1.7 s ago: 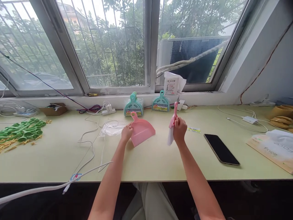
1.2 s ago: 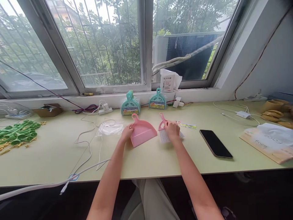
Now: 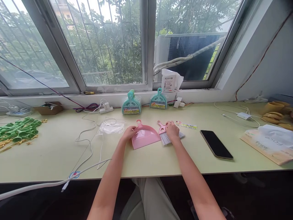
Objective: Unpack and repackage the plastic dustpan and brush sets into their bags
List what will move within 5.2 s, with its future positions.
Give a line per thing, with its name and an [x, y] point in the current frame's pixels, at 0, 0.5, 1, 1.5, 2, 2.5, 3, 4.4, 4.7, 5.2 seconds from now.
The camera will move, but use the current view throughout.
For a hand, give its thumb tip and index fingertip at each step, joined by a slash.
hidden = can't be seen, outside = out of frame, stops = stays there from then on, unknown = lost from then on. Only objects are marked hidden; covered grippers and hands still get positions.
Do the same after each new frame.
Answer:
pink plastic dustpan: [145, 136] [145, 136] [145, 135] [145, 135] [145, 136] [145, 136] [145, 136] [147, 136] [151, 138] [158, 138]
pink brush with white bristles: [168, 133] [167, 132] [167, 132] [167, 132] [167, 132] [168, 132] [168, 133] [158, 134] [156, 136] [159, 136]
left hand: [138, 131]/[139, 129] [134, 126]/[135, 125] [134, 126]/[136, 126] [135, 127]/[136, 127] [135, 127]/[136, 127] [136, 127]/[136, 127] [138, 127]/[137, 129] [140, 128]/[138, 132] [146, 130]/[144, 133] [149, 135]/[149, 137]
right hand: [167, 126]/[167, 125] [169, 123]/[169, 122] [175, 123]/[177, 119] [179, 122]/[177, 121] [168, 123]/[167, 127] [165, 128]/[167, 128] [165, 129]/[166, 128] [153, 131]/[155, 130] stops

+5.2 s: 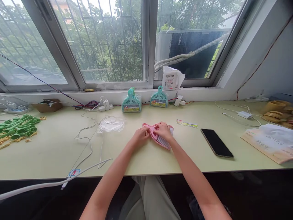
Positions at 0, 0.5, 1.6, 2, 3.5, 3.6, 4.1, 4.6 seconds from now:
pink plastic dustpan: [158, 136] [160, 136] [161, 135] [161, 135] [159, 131] stops
pink brush with white bristles: [159, 134] [160, 134] [161, 134] [162, 133] [160, 129] stops
left hand: [149, 133]/[149, 135] [146, 131]/[149, 126] [147, 131]/[150, 130] [147, 132]/[151, 131] [147, 133]/[151, 130] [148, 132]/[151, 130] [149, 132]/[154, 129] [147, 133]/[153, 130]

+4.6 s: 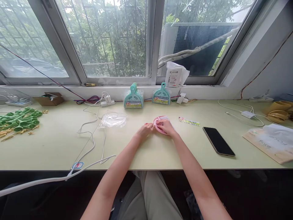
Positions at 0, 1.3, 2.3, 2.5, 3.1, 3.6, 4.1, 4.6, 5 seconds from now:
right hand: [158, 126]/[155, 125] [158, 126]/[156, 126] [158, 126]/[157, 125] [158, 126]/[157, 126] [159, 123]/[158, 122] [163, 121]/[163, 120] [162, 120]/[162, 119] stops

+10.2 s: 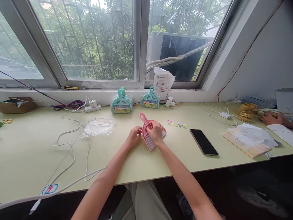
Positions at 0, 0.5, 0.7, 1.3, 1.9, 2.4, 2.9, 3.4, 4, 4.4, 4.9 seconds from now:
left hand: [141, 133]/[144, 132] [141, 133]/[144, 132] [141, 133]/[144, 132] [140, 133]/[144, 132] [139, 132]/[143, 130] [140, 132]/[143, 131] [140, 128]/[138, 124] [148, 159]/[141, 144] [155, 181]/[149, 161] [161, 184]/[151, 172] [157, 181]/[147, 172]

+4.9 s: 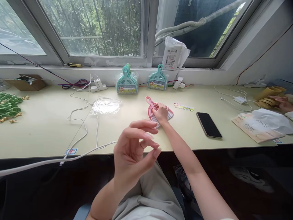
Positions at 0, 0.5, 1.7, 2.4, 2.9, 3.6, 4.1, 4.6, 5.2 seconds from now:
left hand: [159, 149]/[150, 141] [148, 143]/[137, 130] [162, 141]/[161, 132] [141, 101]/[142, 97] [144, 106]/[144, 102] [143, 104]/[143, 100] [144, 105]/[142, 102] [144, 106]/[143, 105] [142, 105]/[142, 104]

